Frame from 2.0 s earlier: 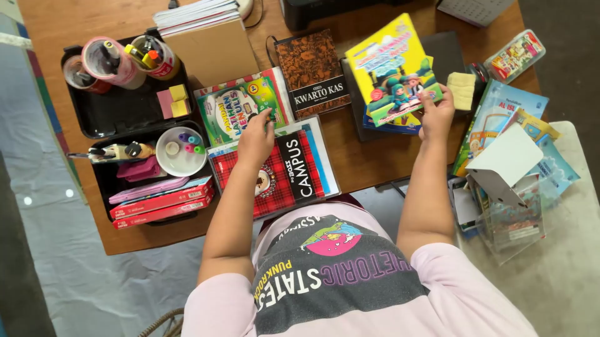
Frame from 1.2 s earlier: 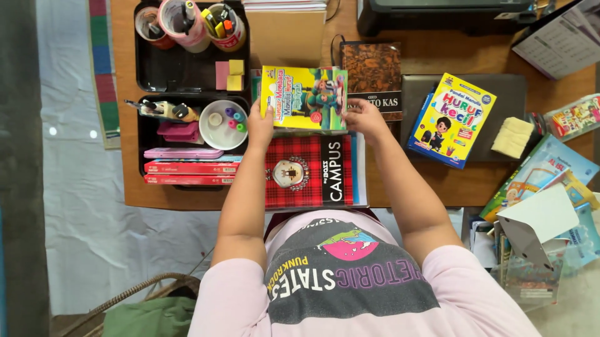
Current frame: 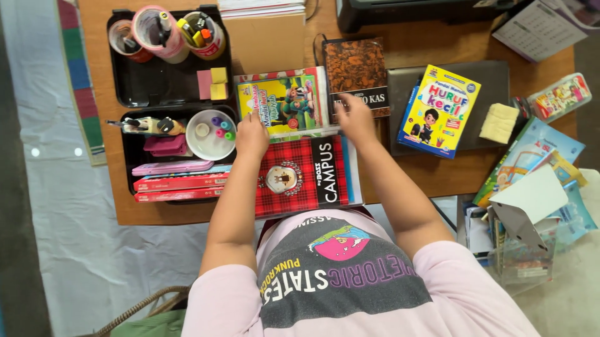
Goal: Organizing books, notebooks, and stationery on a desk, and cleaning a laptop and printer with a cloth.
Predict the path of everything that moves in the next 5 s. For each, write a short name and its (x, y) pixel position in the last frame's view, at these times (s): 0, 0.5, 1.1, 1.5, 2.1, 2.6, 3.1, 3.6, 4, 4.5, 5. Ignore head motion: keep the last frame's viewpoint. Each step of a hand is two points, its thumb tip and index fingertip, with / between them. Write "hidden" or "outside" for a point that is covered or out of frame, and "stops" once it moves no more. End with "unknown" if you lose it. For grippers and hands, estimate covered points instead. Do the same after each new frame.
yellow Huruf Kecil book: (442, 108) (441, 107) (447, 108) (431, 89) (303, 95) (283, 100) (282, 103) (312, 99) stops
blue calculator box: (408, 120) (408, 120) (408, 120) (408, 120) (408, 120) (408, 120) (408, 120) (432, 122) (432, 123) (418, 109) (288, 95)
left hand: (261, 124)/(254, 109) (292, 127)/(291, 110) (298, 128)/(300, 111) (311, 119)/(312, 101) (265, 114)/(258, 106) (259, 124)/(246, 113) (258, 123)/(253, 115) (368, 132)/(372, 119) (405, 140)/(398, 124) (386, 131)/(379, 117) (269, 125)/(259, 115)
right hand: (339, 104)/(341, 95) (437, 134)/(465, 142) (455, 135)/(468, 136) (471, 108)/(478, 103) (344, 110)/(348, 92) (321, 109)/(321, 95) (325, 107)/(328, 91) (444, 148)/(465, 143) (445, 149)/(457, 145) (442, 136)/(453, 127) (318, 115)/(324, 102)

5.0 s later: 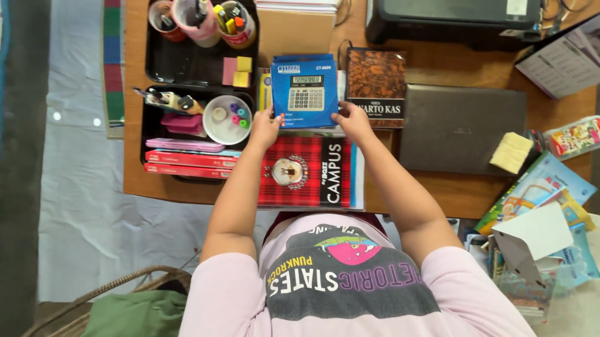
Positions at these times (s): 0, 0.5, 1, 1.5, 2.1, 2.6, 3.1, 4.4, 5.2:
blue calculator box: (305, 92) (291, 91) (291, 93) (294, 101) stops
folded yellow cloth: (511, 152) (511, 152) (511, 152) (511, 152) (511, 152) (510, 142) (483, 107) (440, 97) (446, 106)
left hand: (281, 117)/(273, 106) (273, 116)/(267, 109) (268, 112)/(261, 94) (268, 156)/(259, 129) (273, 150)/(265, 125) (374, 151)/(380, 130) (396, 174)/(399, 156) (428, 111)/(416, 94) (406, 156)/(404, 147)
right hand: (330, 114)/(338, 103) (319, 115)/(327, 106) (330, 104)/(341, 94) (339, 163)/(360, 158) (412, 158)/(420, 156) (493, 145)/(515, 137) (478, 116)/(480, 110) (452, 89)/(447, 79) (438, 118)/(446, 103)

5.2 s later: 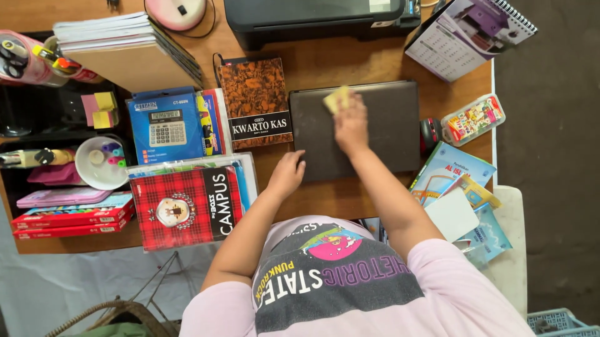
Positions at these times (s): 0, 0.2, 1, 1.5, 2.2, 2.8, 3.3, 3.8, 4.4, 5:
folded yellow cloth: (338, 100) (303, 135) (292, 187) (277, 202) (315, 199) (310, 172) (325, 123) outside outside outside
left hand: (304, 162)/(303, 151) (298, 173)/(298, 160) (254, 192)/(260, 181) (236, 196)/(240, 185) (241, 192)/(244, 181) (248, 178)/(243, 169) (275, 134)/(272, 116) (259, 52)/(242, 24) (247, 65)/(244, 23) (248, 67)/(244, 24)
right hand: (334, 114)/(336, 97) (306, 147)/(299, 134) (302, 198)/(290, 188) (288, 211)/(275, 203) (324, 208)/(315, 196) (318, 179)/(305, 173) (334, 133)/(321, 123) (342, 19)/outside outside outside

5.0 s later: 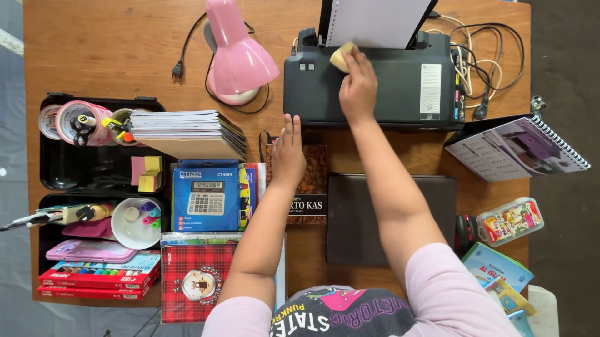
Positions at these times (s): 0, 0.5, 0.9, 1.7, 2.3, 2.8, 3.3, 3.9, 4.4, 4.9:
folded yellow cloth: (343, 57) (313, 111) (400, 109) (419, 57) (438, 53) (461, 102) (448, 91) (378, 150) (396, 152) (389, 173)
left hand: (292, 151)/(296, 118) (292, 150)/(295, 122) (288, 152)/(294, 119) (289, 151)/(295, 118) (289, 150)/(295, 116) (291, 154)/(297, 116) (292, 155)/(298, 117) (342, 216)/(355, 195) (331, 234)/(345, 211) (323, 257)/(340, 232)
right hand: (352, 74)/(343, 51) (317, 127)/(301, 117) (403, 126)/(395, 110) (418, 72)/(413, 56) (434, 71)/(432, 53) (465, 114)/(467, 97) (454, 101)/(449, 89) (387, 160)/(377, 148) (400, 165)/(395, 156) (393, 180)/(385, 172)

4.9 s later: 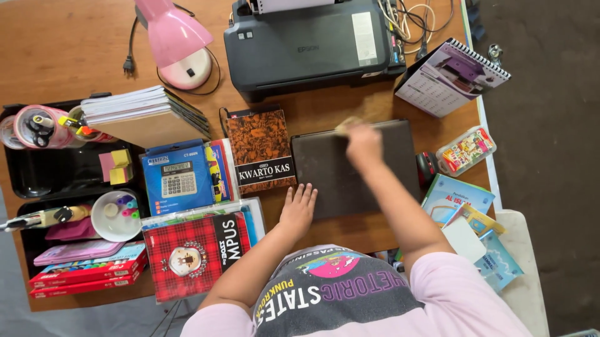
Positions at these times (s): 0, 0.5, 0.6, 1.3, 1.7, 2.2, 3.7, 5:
folded yellow cloth: (349, 126) (362, 162) (352, 176) (397, 190) (383, 190) (336, 219) (321, 219) (340, 209)
black and red computer mouse: (426, 167) (426, 167) (426, 167) (426, 167) (426, 167) (426, 167) (355, 169) (357, 174)
left hand: (302, 217)/(314, 192) (304, 221)/(312, 201) (303, 222)/(312, 202) (299, 223)/(310, 200) (310, 228)/(312, 200) (333, 220)/(328, 203) (315, 220)/(310, 208) (336, 209)/(329, 198)
right hand: (354, 133)/(346, 127) (365, 170)/(360, 166) (351, 191)/(342, 180) (398, 199)/(397, 186) (387, 203)/(383, 189) (346, 222)/(341, 208) (347, 179)/(363, 166) (443, 143)/(486, 155)

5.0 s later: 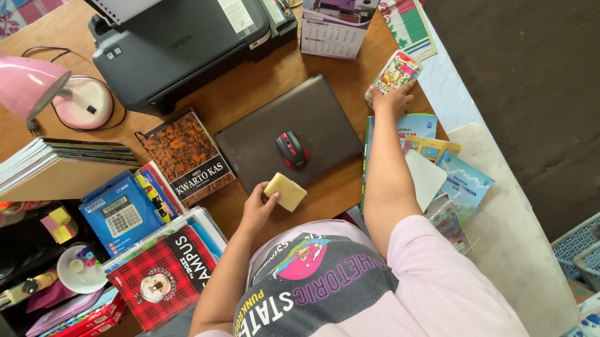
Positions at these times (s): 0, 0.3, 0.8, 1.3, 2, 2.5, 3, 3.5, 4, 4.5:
folded yellow cloth: (285, 192) (284, 192) (239, 212) (163, 297) outside outside outside (110, 329) (178, 297) (253, 230)
clear plastic case with colorful label: (394, 78) (390, 78) (329, 96) (120, 276) (18, 324) (4, 257) (19, 244) (2, 260) stops
left hand: (279, 194)/(271, 185) (277, 196)/(270, 186) (233, 211)/(220, 194) (149, 285)/(144, 269) (37, 326)/(53, 319) outside/(49, 325) (62, 333)/(69, 317) (79, 321)/(88, 303) (171, 286)/(165, 267) (219, 269)/(219, 252)
right hand: (370, 87)/(415, 82) (378, 86)/(411, 82) (342, 99)/(353, 90) (156, 256)/(152, 233) (77, 284)/(78, 274) (22, 240)/(40, 225) (45, 230)/(51, 217) (46, 243)/(40, 231) (178, 301)/(182, 284) (258, 231)/(264, 218)

